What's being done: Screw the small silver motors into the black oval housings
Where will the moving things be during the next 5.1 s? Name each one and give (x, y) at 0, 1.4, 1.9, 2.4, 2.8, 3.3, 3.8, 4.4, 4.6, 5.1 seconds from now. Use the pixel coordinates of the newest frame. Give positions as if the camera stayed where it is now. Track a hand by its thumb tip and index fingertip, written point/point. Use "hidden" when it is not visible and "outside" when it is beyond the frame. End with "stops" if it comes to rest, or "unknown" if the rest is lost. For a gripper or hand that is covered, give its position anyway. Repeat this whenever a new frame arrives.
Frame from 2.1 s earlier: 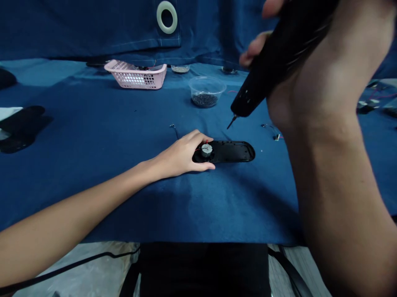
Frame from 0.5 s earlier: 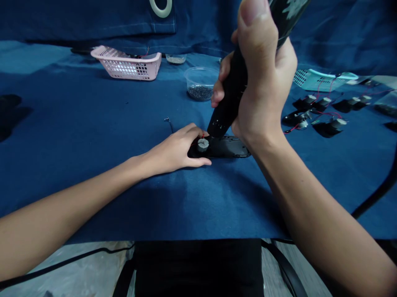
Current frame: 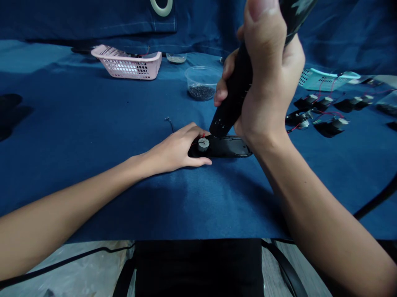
black electric screwdriver: (247, 64) hidden hidden (243, 98) (241, 105) (240, 100) stops
black oval housing with silver motor: (219, 147) (218, 147) (221, 161) (221, 162) (217, 158) (203, 135) (207, 124) (208, 123) (208, 125) (211, 131)
left hand: (212, 163)/(208, 140) (212, 163)/(208, 137) (208, 158)/(213, 142) (202, 159)/(213, 144) (201, 160)/(217, 139) (196, 140)/(201, 113) (198, 137)/(208, 100) (198, 135)/(209, 95) stops

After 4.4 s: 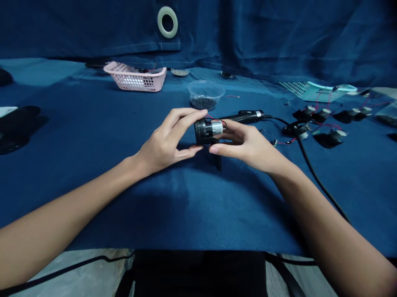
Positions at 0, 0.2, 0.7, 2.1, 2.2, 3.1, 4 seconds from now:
black oval housing with silver motor: (210, 137) (210, 138) (212, 145) (209, 145) (209, 145) (209, 146) (211, 142)
left hand: (200, 146)/(210, 113) (201, 147)/(209, 112) (201, 146)/(209, 112) (204, 158)/(209, 121) (203, 158)/(208, 120) (202, 155)/(210, 115) (201, 145)/(207, 107)
right hand: (209, 151)/(205, 128) (210, 149)/(205, 133) (216, 143)/(204, 140) (212, 136)/(209, 127) (213, 137)/(209, 128) (211, 138)/(205, 130) (208, 139)/(201, 138)

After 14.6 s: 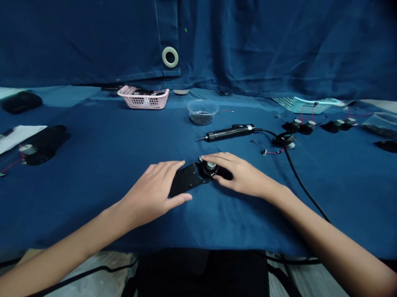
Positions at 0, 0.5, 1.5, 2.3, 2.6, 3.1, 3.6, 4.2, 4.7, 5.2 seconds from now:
black oval housing with silver motor: (214, 170) (217, 167) (211, 164) stops
black forked housing cover: (185, 179) (191, 158) (185, 150) (189, 162) stops
left hand: (188, 195)/(183, 167) (188, 164)/(200, 147) (185, 154)/(188, 150) (190, 170)/(197, 159) (191, 172)/(198, 163) (192, 172)/(198, 162) (192, 172)/(198, 163) (193, 173)/(199, 165) stops
right hand: (216, 176)/(201, 158) (213, 175)/(209, 157) (204, 172)/(211, 159) (212, 170)/(205, 153) (212, 169)/(206, 153) (212, 169)/(206, 154) stops

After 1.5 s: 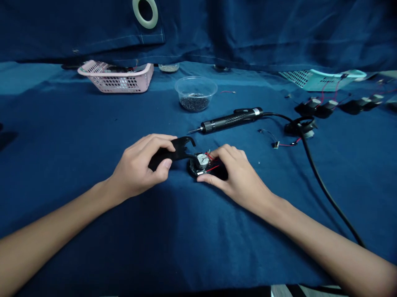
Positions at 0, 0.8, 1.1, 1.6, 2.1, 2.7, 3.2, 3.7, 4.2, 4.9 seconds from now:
black forked housing cover: (170, 153) (176, 169) (179, 168) stops
left hand: (169, 159)/(173, 152) (179, 180)/(187, 164) (180, 182)/(189, 168) (182, 181)/(189, 167) (182, 182)/(189, 170) (182, 184)/(190, 172) (181, 184)/(190, 171) (181, 186)/(192, 173) stops
right hand: (198, 181)/(207, 161) (209, 176)/(199, 154) (209, 175)/(200, 153) (209, 175)/(201, 155) (210, 176)/(201, 157) (213, 176)/(201, 157) (210, 176)/(202, 158) (211, 176)/(202, 158) (208, 174)/(200, 158) (208, 174)/(201, 159)

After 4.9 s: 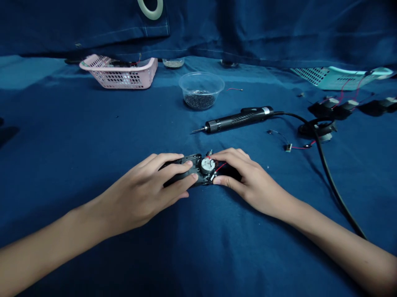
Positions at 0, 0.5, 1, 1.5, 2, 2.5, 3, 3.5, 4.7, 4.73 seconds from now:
black oval housing with silver motor: (216, 171) (216, 170) (217, 179) stops
right hand: (213, 179)/(205, 162) (215, 181)/(205, 156) (203, 197)/(199, 154) (206, 202)/(200, 156) (209, 195)/(201, 158) (208, 198)/(200, 159) (208, 198)/(201, 162) stops

